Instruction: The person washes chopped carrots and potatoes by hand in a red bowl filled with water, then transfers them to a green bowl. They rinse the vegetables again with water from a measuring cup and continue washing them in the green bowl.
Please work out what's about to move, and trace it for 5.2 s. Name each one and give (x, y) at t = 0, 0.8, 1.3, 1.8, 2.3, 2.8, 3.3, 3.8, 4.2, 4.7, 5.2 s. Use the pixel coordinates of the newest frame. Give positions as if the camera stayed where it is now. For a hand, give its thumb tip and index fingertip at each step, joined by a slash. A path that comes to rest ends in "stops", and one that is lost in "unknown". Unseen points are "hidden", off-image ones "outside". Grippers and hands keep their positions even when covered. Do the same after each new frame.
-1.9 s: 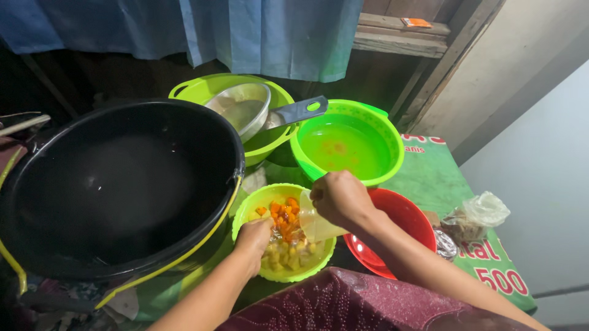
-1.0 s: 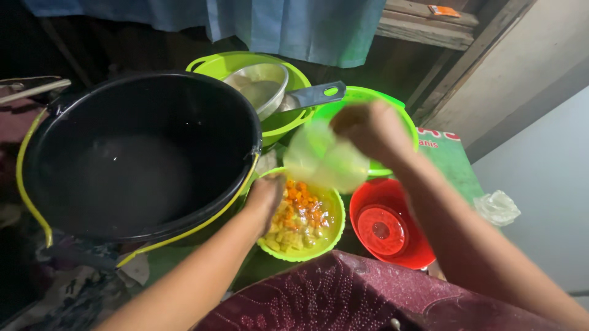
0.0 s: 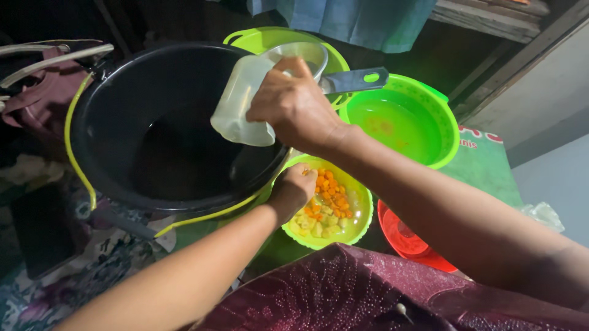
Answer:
translucent plastic measuring cup: (245, 103) (242, 89) (239, 115) stops
chopped carrots and potatoes: (324, 206) (324, 206) (317, 198) (314, 195) (314, 199) (316, 208) (311, 202) (317, 200) (315, 202) (316, 195) (317, 203)
left hand: (313, 173)/(310, 172) (298, 173)/(296, 174) (303, 204)/(296, 171) (307, 205)/(306, 171) (311, 185)/(305, 174) (311, 206)/(309, 169) (312, 189)/(310, 178) (320, 178)/(313, 165) (312, 200)/(306, 168) (313, 176)/(308, 168) (311, 201)/(306, 170)
right hand: (268, 116)/(254, 120) (283, 74)/(279, 68) (316, 158)/(318, 144) (313, 201)/(319, 165) (316, 193)/(312, 182) (318, 211)/(313, 171) (321, 205)/(313, 182) (325, 187)/(324, 167) (318, 207)/(314, 169) (330, 188)/(321, 171) (317, 200)/(312, 166)

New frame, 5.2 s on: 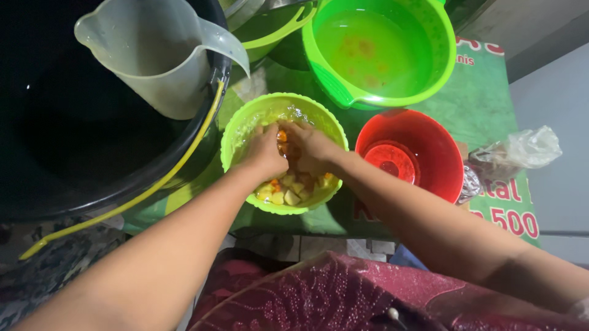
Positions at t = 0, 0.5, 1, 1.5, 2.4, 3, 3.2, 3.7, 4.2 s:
left hand: (281, 165)/(273, 126) (285, 133)/(277, 127) (281, 154)/(274, 118) (281, 142)/(280, 135) (274, 170)/(275, 139) (288, 146)/(289, 124) (273, 161)/(269, 127) (285, 156)/(283, 137) (278, 150)/(266, 114)
right hand: (288, 163)/(280, 121) (304, 148)/(291, 127) (297, 158)/(284, 113) (289, 157)/(283, 139) (288, 183)/(279, 140) (311, 148)/(295, 124) (310, 164)/(295, 121) (290, 165)/(281, 141) (303, 144)/(291, 111)

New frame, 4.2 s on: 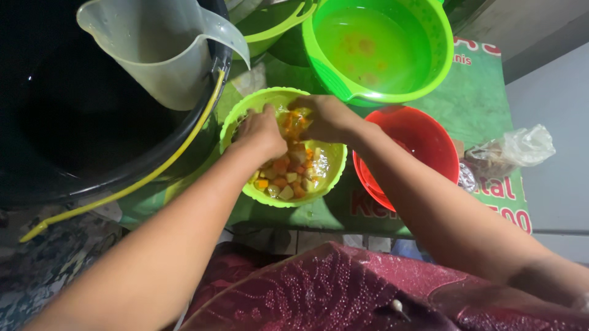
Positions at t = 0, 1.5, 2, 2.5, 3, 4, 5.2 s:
chopped carrots and potatoes: (293, 156) (283, 161) (287, 146) (284, 157) (285, 150) (279, 154) (287, 147)
left hand: (278, 146)/(267, 109) (277, 160)/(267, 127) (280, 128)/(267, 110) (275, 163)/(267, 126) (282, 118)/(272, 116) (273, 131)/(272, 131) (283, 138)/(281, 121)
right hand: (302, 140)/(292, 107) (286, 166)/(285, 128) (305, 128)/(302, 99) (282, 159)/(284, 121) (295, 127)/(294, 116) (287, 153)/(282, 139) (304, 135)/(292, 118)

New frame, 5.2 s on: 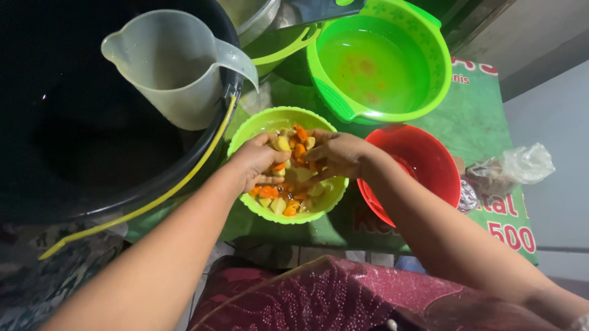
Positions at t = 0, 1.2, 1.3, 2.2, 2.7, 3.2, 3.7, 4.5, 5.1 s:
chopped carrots and potatoes: (291, 167) (281, 172) (280, 172) (304, 179) (293, 168) (293, 168) (293, 168) (294, 172) (294, 174)
handful of carrot pieces: hidden hidden hidden (322, 168) (389, 136) (409, 188) (386, 176) stops
left hand: (287, 156)/(284, 139) (273, 160)/(278, 151) (274, 157)/(276, 148) (297, 169)/(303, 154) (333, 157)/(340, 148) (361, 186)/(376, 177) (316, 171)/(329, 158) (286, 184)/(284, 154) (286, 157)/(284, 142)
right hand: (308, 155)/(295, 138) (281, 166)/(275, 152) (279, 165)/(274, 147) (315, 154)/(306, 154) (365, 150)/(363, 146) (389, 201)/(383, 179) (402, 182)/(393, 165) (299, 180)/(308, 153) (320, 148)/(305, 149)

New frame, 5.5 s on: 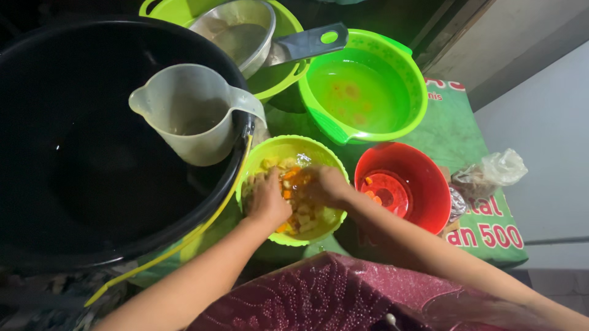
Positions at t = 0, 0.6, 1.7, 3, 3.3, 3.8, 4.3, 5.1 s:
chopped carrots and potatoes: (293, 198) (292, 200) (297, 214) (295, 192) (295, 192) (291, 196) (288, 203) (293, 194)
handful of carrot pieces: hidden hidden (303, 181) (377, 202) (371, 199) stops
left hand: (281, 201)/(276, 172) (271, 196)/(269, 171) (297, 173)/(297, 162) (362, 219)/(370, 198) (358, 206)/(366, 194) (285, 209)/(278, 183) (281, 185)/(280, 176) (275, 195)/(278, 176)
right hand: (306, 188)/(302, 175) (311, 179)/(300, 172) (317, 160)/(296, 166) (390, 211)/(382, 194) (397, 193)/(391, 181) (297, 225)/(297, 190) (297, 203)/(286, 183) (314, 178)/(304, 165)

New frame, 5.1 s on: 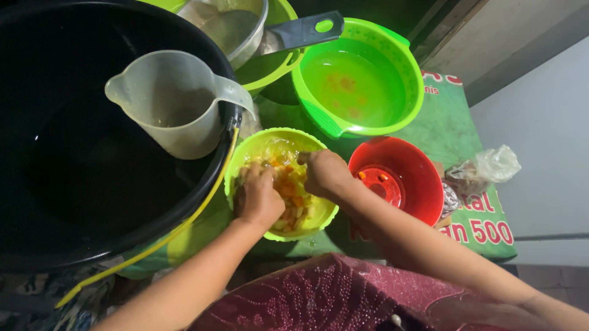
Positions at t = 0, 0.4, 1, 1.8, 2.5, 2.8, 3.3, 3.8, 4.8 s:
chopped carrots and potatoes: (288, 191) (279, 192) (288, 196) (290, 198) (292, 197) (296, 201) (273, 184) (273, 184) (278, 195)
handful of carrot pieces: hidden hidden hidden hidden (308, 185) (304, 187) (366, 190) (364, 195) (364, 195)
left hand: (270, 192)/(273, 173) (277, 195)/(274, 170) (282, 177)/(283, 170) (279, 174)/(282, 167) (277, 181)/(279, 158) (295, 184)/(290, 155) (348, 172)/(349, 159) (322, 173)/(324, 164) (272, 197)/(272, 186)
right hand: (310, 176)/(300, 161) (280, 186)/(276, 173) (305, 158)/(288, 157) (292, 183)/(287, 172) (305, 177)/(301, 173) (299, 180)/(298, 181) (372, 170)/(363, 173) (368, 162)/(360, 160) (282, 206)/(280, 185)

